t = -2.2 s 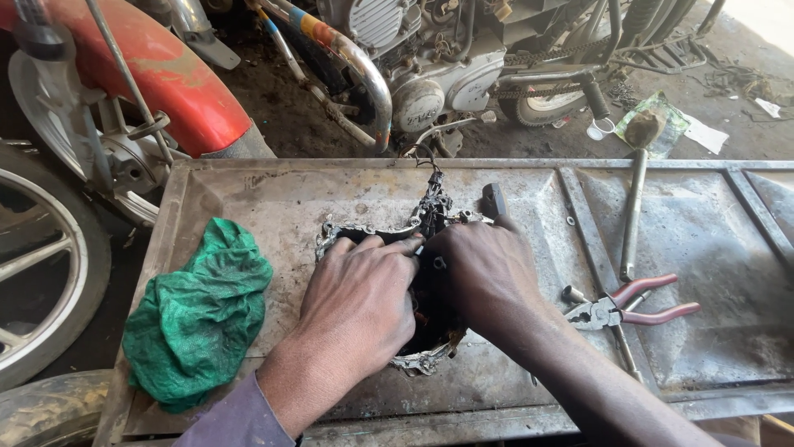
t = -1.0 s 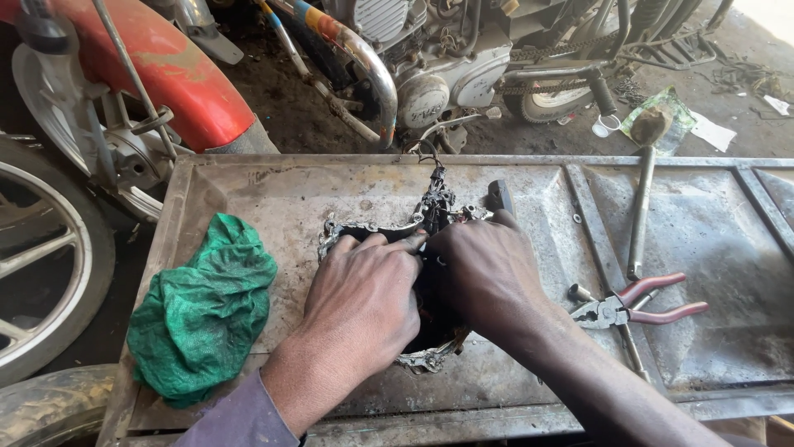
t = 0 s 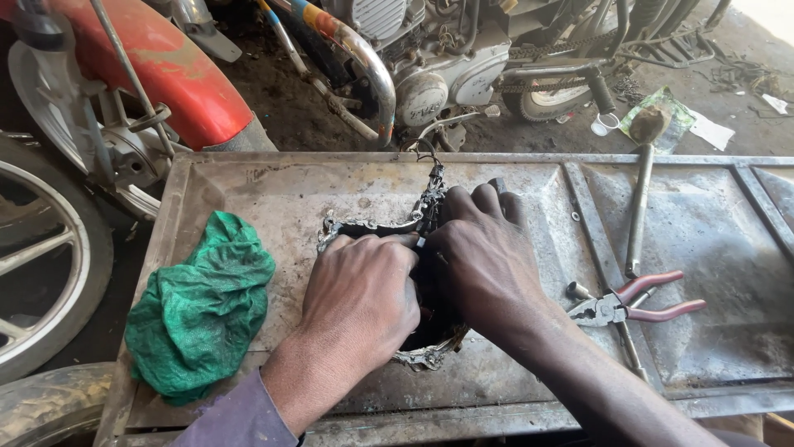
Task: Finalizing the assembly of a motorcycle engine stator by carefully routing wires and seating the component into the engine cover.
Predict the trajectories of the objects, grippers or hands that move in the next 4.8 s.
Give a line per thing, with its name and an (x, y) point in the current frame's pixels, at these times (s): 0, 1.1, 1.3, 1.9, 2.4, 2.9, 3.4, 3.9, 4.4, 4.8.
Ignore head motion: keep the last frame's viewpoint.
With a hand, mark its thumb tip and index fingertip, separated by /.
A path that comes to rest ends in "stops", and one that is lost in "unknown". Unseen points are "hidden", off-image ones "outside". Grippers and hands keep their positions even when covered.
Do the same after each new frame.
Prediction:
black-handled screwdriver: (499, 185) (499, 185) (499, 185) (499, 185) (499, 185) (499, 185) (530, 253) (565, 177) (556, 148) (558, 127)
right hand: (422, 264)/(436, 270) (429, 258)/(423, 254) (431, 263)/(421, 254) (437, 263)/(421, 248) (436, 269)/(421, 256) (515, 187)/(509, 194) (484, 202)/(511, 230) (582, 124)/(572, 128) (581, 104)/(586, 77) (554, 94)/(566, 57)

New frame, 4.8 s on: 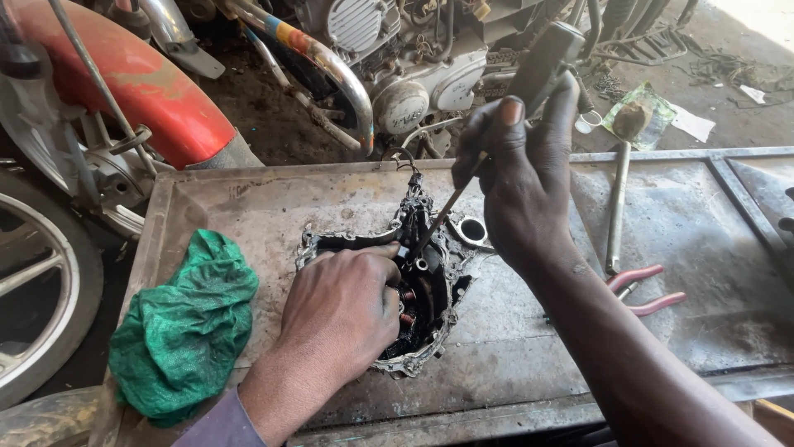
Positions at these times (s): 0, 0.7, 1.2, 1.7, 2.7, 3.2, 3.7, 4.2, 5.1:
black-handled screwdriver: (490, 147) (455, 174) (457, 178) (469, 183) (475, 188) (473, 176) (485, 180) (489, 183) (474, 175)
left hand: (382, 291)/(387, 301) (386, 289)/(384, 305) (383, 290)/(379, 309) (385, 287)/(390, 281) (366, 289)/(397, 226) (370, 289)/(397, 232) (371, 286)/(397, 233) (374, 289)/(396, 245) (370, 288)/(399, 254)
right hand: (511, 104)/(524, 68) (423, 160)/(456, 78) (477, 167)/(468, 76) (502, 163)/(488, 73) (445, 147)/(509, 98) (471, 139)/(513, 77) (550, 163)/(504, 73) (566, 151)/(502, 90) (489, 159)/(492, 83)

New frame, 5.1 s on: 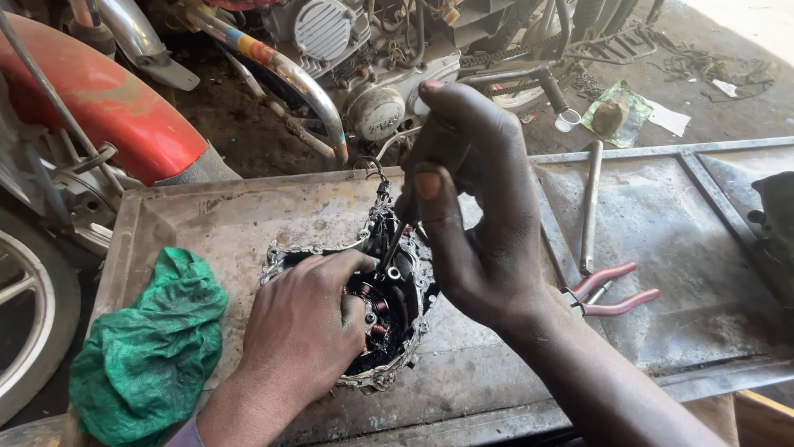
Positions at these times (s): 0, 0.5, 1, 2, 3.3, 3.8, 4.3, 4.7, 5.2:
black-handled screwdriver: (418, 189) (428, 191) (433, 189) (424, 179) (412, 185) (408, 189) (433, 169) (408, 184) (415, 175)
left hand: (341, 301)/(371, 264) (342, 301)/(371, 265) (343, 301)/(372, 268) (343, 301)/(368, 269) (344, 282)/(327, 221) (337, 287)/(319, 265) (340, 286)/(323, 230) (338, 284)/(321, 258) (337, 287)/(322, 270)
right hand: (430, 172)/(432, 95) (467, 181)/(454, 86) (434, 176)/(503, 48) (382, 197)/(400, 193) (383, 219)/(387, 208) (374, 219)/(384, 205) (407, 179)/(417, 168) (379, 209)/(390, 193) (389, 202)/(399, 181)

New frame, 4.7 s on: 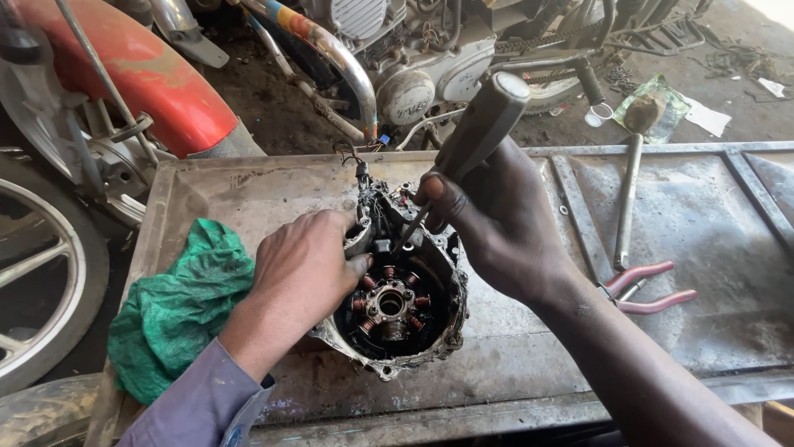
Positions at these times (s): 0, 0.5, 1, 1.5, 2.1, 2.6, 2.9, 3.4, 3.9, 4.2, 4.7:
black-handled screwdriver: (457, 161) (463, 154) (472, 149) (483, 147) (480, 151) (485, 145) (473, 150) (466, 161) (479, 176) (466, 167) (478, 179)
left hand: (367, 264)/(351, 238) (367, 267)/(352, 249) (363, 265)/(347, 250) (366, 264)/(342, 257) stops
right hand: (428, 185)/(435, 170) (436, 179)/(443, 160) (444, 161)/(452, 150) (454, 155)/(455, 155) (442, 172)/(448, 162) (447, 164)/(454, 157) (437, 169)/(446, 169) (513, 158)/(524, 34) (521, 142)/(522, 81) (476, 139)/(504, 75) (514, 171)/(521, 55)

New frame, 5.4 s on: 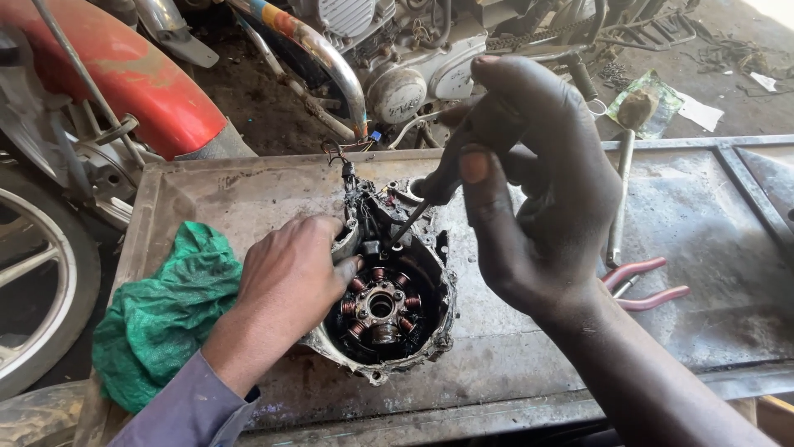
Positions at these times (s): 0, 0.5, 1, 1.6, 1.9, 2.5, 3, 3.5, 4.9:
black-handled screwdriver: (447, 171) (462, 176) (458, 187) (454, 190) (452, 176) (448, 167) (453, 175) (458, 174) (444, 172)
right hand: (472, 146)/(481, 70) (531, 163)/(492, 66) (479, 157)/(488, 88) (457, 154)/(489, 91) (500, 175)/(499, 54) (481, 155)/(481, 61) (504, 175)/(478, 66) (527, 166)/(484, 50) (462, 161)/(466, 81)

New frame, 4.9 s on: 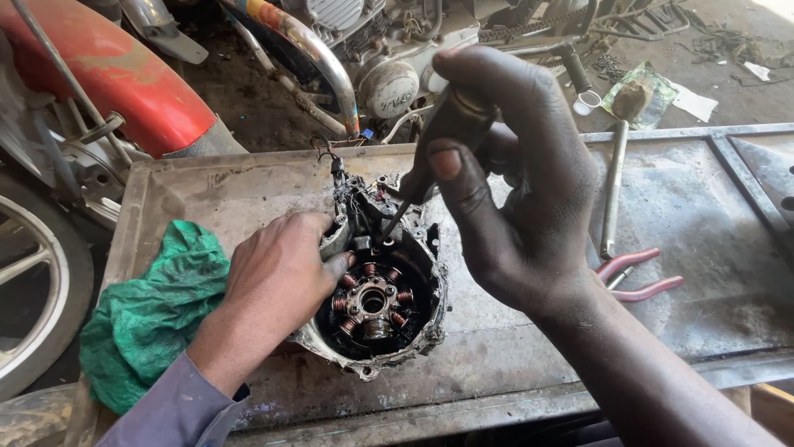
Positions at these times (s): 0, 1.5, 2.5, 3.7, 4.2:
black-handled screwdriver: (426, 161) (429, 168) (418, 166) (405, 172) (415, 164)
left hand: (346, 261)/(314, 261) (344, 261)/(317, 257) (345, 262)/(320, 257) (350, 263)/(322, 266) (354, 265)/(331, 266)
right hand: (443, 150)/(446, 66) (447, 137)/(464, 53) (458, 147)/(434, 56) (406, 164)/(425, 75) (458, 154)/(454, 40)

